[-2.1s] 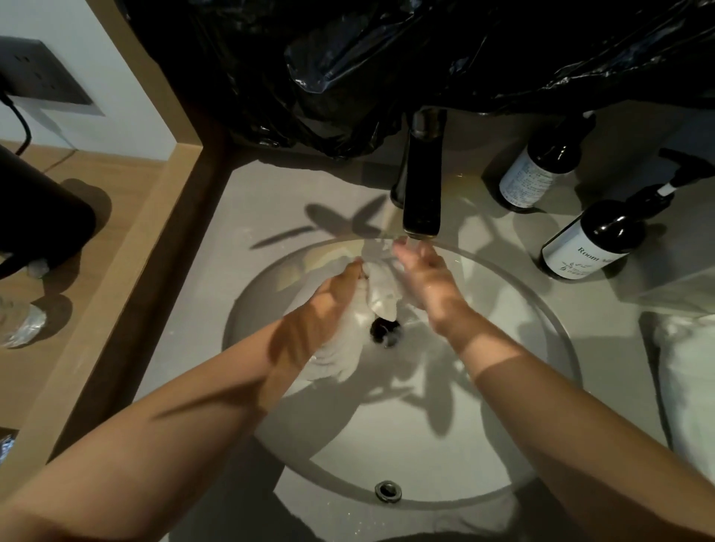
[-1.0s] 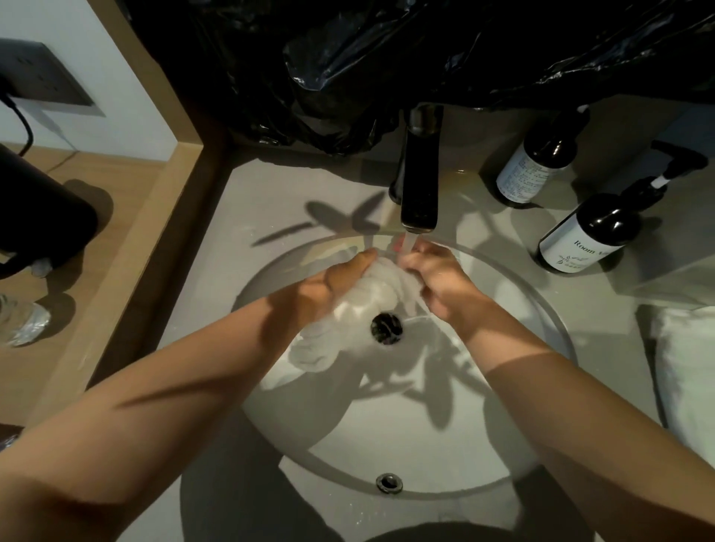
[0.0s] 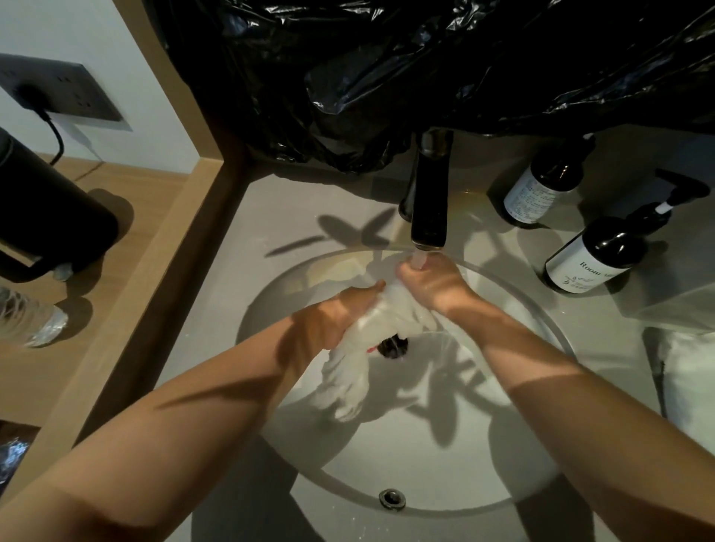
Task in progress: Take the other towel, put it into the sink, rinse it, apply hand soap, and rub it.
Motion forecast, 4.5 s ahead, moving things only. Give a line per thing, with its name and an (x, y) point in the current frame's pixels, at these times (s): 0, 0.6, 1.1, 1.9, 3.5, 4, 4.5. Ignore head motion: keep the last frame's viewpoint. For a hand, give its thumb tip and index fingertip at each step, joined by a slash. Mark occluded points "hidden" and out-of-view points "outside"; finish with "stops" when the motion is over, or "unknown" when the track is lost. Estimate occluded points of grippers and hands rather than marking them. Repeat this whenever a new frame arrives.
white towel: (374, 324) (398, 318) (405, 322) (440, 328) (438, 337) (417, 327) (395, 315)
left hand: (382, 280)/(387, 303) (393, 277)/(400, 293) (406, 272)/(398, 297) (379, 280)/(385, 291) (387, 273)/(381, 265) (386, 245)/(409, 275) (376, 240)/(392, 253)
right hand: (400, 263)/(408, 278) (434, 276)/(417, 286) (453, 307)/(439, 299) (448, 310)/(431, 301) (452, 283)/(447, 288) (438, 281)/(431, 280) (420, 266)/(415, 276)

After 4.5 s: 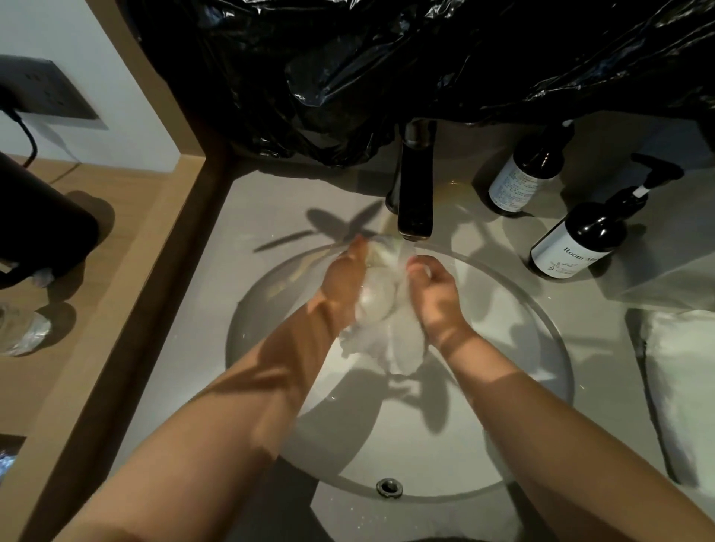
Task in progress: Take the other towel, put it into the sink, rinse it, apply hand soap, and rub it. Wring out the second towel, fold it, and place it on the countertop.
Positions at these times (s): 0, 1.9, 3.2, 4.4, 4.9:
white towel: (385, 307) (405, 284) (385, 360) hidden (413, 353)
left hand: (363, 233)/(381, 246) (367, 264)/(383, 273) (390, 354)/(400, 347) unknown
right hand: (408, 257)/(404, 267) (441, 273)/(427, 265) (454, 320)/(426, 356) unknown

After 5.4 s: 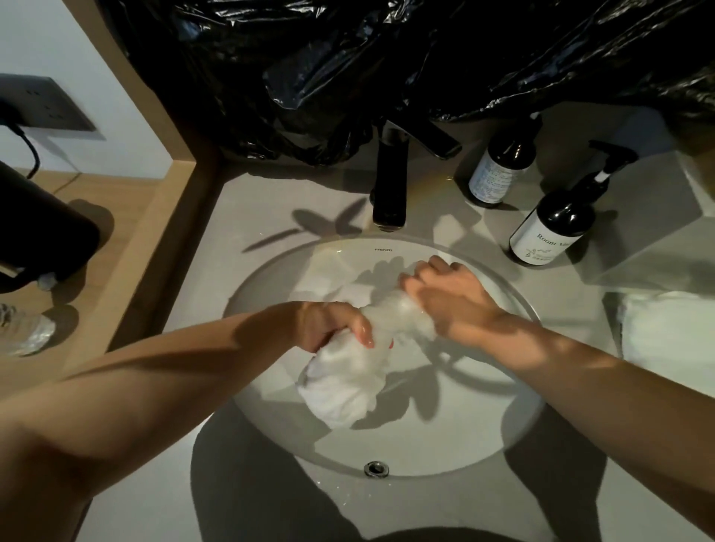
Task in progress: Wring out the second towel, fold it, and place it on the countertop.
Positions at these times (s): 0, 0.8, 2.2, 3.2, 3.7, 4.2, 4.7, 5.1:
white towel: (360, 358) (409, 327) (401, 314) (393, 330) (389, 334) (399, 321) (384, 358) (377, 325)
left hand: (372, 355)/(387, 356) (383, 336)/(387, 307) (387, 338)/(382, 325) (403, 334)/(396, 314) (412, 348)/(394, 314) (364, 320)/(360, 307) (351, 308)/(363, 313) (350, 306)/(350, 311)
right hand: (428, 300)/(401, 282) (439, 291)/(407, 327) (448, 288)/(434, 288) (422, 268)/(435, 278) (416, 268)/(436, 274) (445, 268)/(448, 290) (397, 353)/(365, 366) (386, 352)/(393, 331)

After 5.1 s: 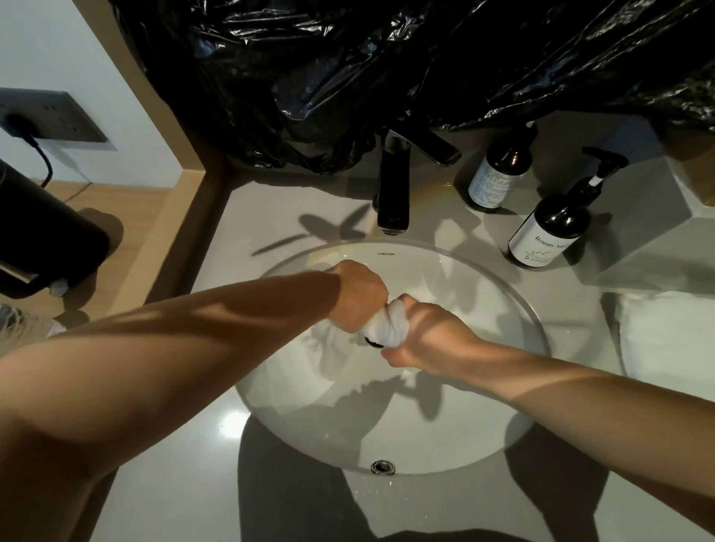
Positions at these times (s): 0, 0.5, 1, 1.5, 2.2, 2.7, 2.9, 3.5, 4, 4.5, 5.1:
white towel: (382, 326) (355, 341) (379, 323) (400, 352) (389, 350) (382, 318) (388, 319) (390, 346) (401, 348) (398, 324) (402, 342)
left hand: (355, 308)/(355, 313) (353, 338)/(356, 325) (380, 333)/(389, 316) (410, 338)/(415, 334) (392, 306)/(392, 298) (393, 285)/(391, 293) (393, 292)/(390, 297) (379, 292)/(383, 300) (391, 308)/(389, 297) (403, 303)/(387, 296) (377, 336)/(370, 278)
right hand: (391, 352)/(398, 332) (385, 333)/(391, 313) (415, 266)/(422, 281) (422, 240)/(436, 260) (402, 307)/(361, 341) unknown

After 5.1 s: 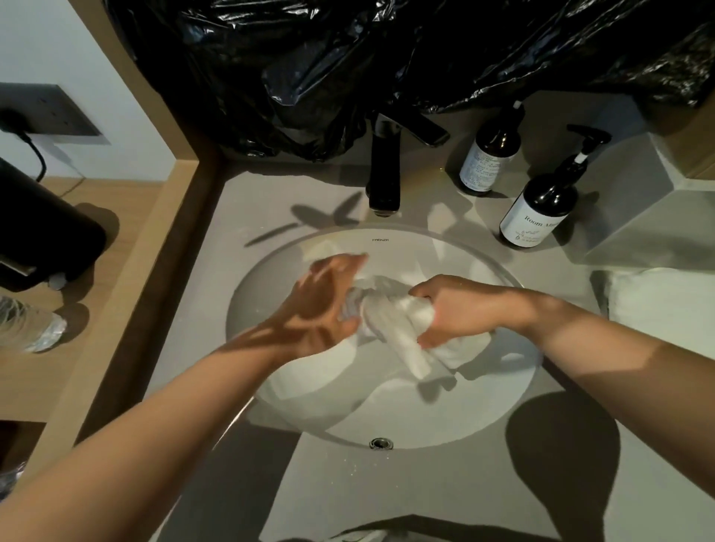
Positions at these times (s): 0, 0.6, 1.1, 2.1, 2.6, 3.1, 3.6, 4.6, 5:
white towel: (397, 322) (420, 300) (392, 327) (402, 282) (417, 309) (398, 312) (376, 351) (375, 341) (375, 354)
left hand: (372, 317)/(364, 262) (386, 290)/(380, 270) (359, 285)/(379, 276) (371, 299)/(376, 284) (376, 336)/(394, 300) (400, 342)/(398, 326) (386, 357)/(399, 344) (387, 348)/(398, 332) (386, 364)/(403, 346)
right hand: (415, 345)/(416, 325) (409, 319)/(383, 331) (397, 372)/(381, 341) (414, 311)/(406, 272) (419, 273)/(411, 284) (411, 277)/(427, 271) (393, 281)/(408, 277) (400, 246)/(402, 258) (396, 253)/(388, 276)

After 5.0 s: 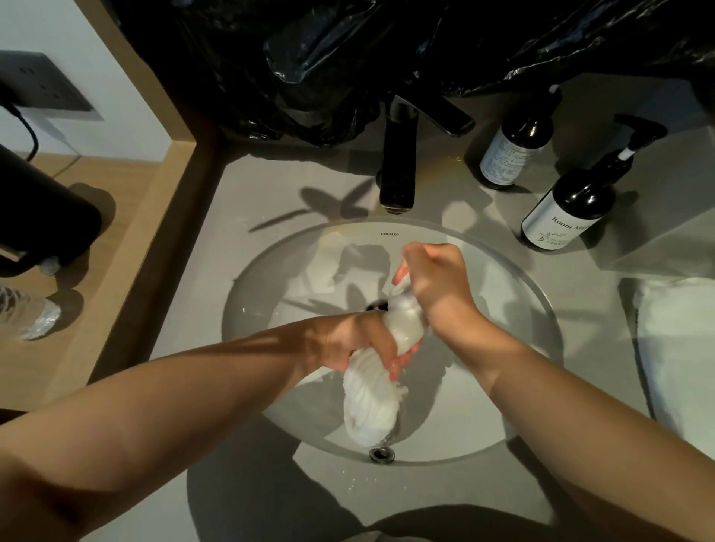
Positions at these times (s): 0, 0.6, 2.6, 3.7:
white towel: (380, 363) (409, 322) (415, 339) (395, 316)
left hand: (390, 375)/(410, 356) (419, 342)/(435, 309) (423, 335)/(420, 303) (399, 296)/(391, 297)
right hand: (407, 253)/(397, 279) (410, 279)/(405, 310) (456, 315)/(397, 353) (411, 367)/(412, 342)

